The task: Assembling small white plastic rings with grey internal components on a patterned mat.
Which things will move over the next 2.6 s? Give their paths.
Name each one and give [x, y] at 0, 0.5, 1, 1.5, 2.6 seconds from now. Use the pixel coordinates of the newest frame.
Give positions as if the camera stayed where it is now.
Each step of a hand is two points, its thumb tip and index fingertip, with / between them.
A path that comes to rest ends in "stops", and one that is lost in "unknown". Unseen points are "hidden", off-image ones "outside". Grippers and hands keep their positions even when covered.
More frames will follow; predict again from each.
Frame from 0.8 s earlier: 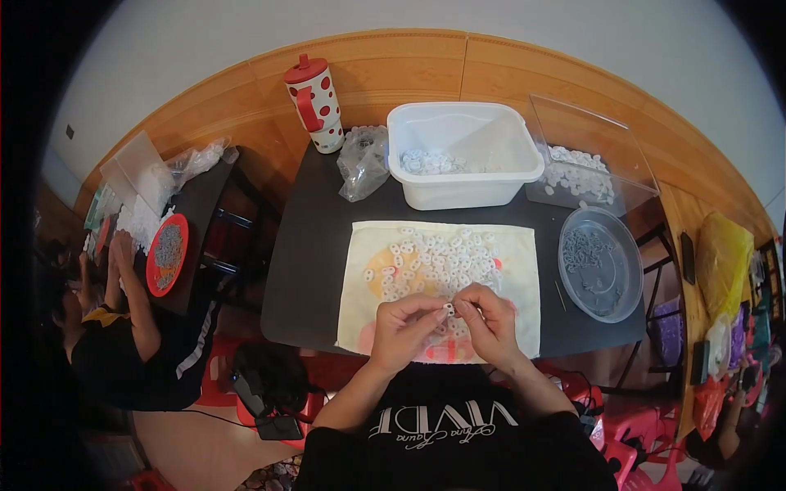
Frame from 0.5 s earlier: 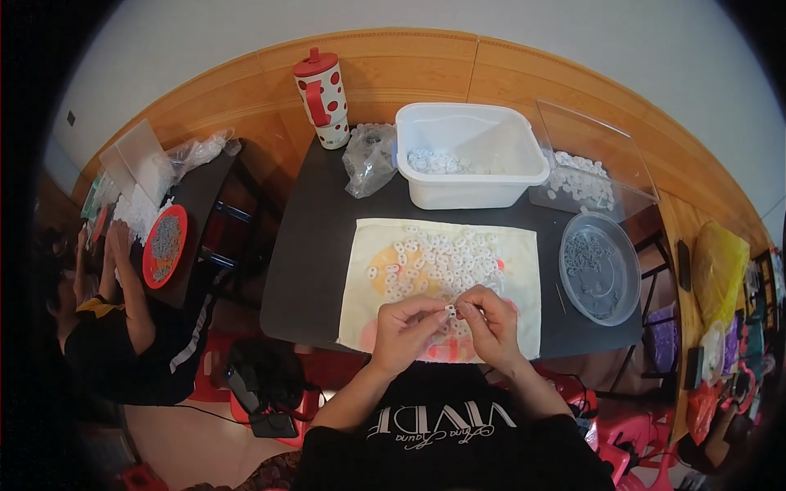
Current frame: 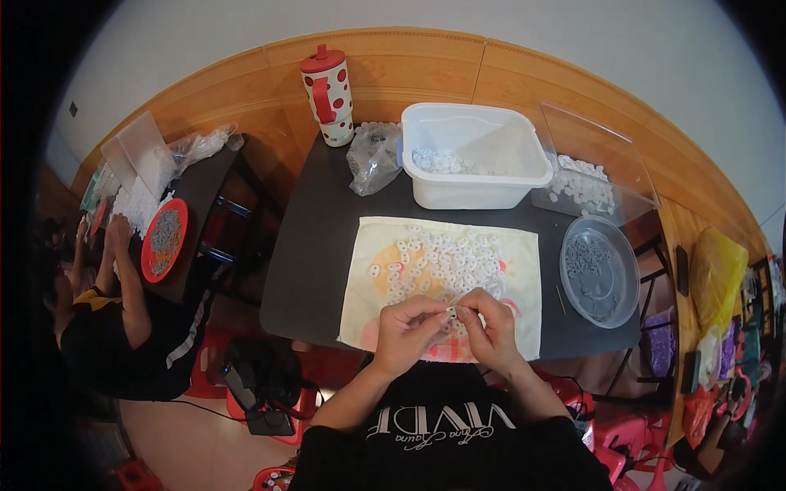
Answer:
left hand: [444, 317]/[448, 309] [447, 318]/[452, 311] [442, 317]/[446, 303] [435, 321]/[439, 305] [455, 329]/[458, 318]
right hand: [460, 311]/[461, 311] [459, 311]/[459, 313] [494, 313]/[495, 309] [474, 324]/[476, 316] [496, 328]/[496, 325]

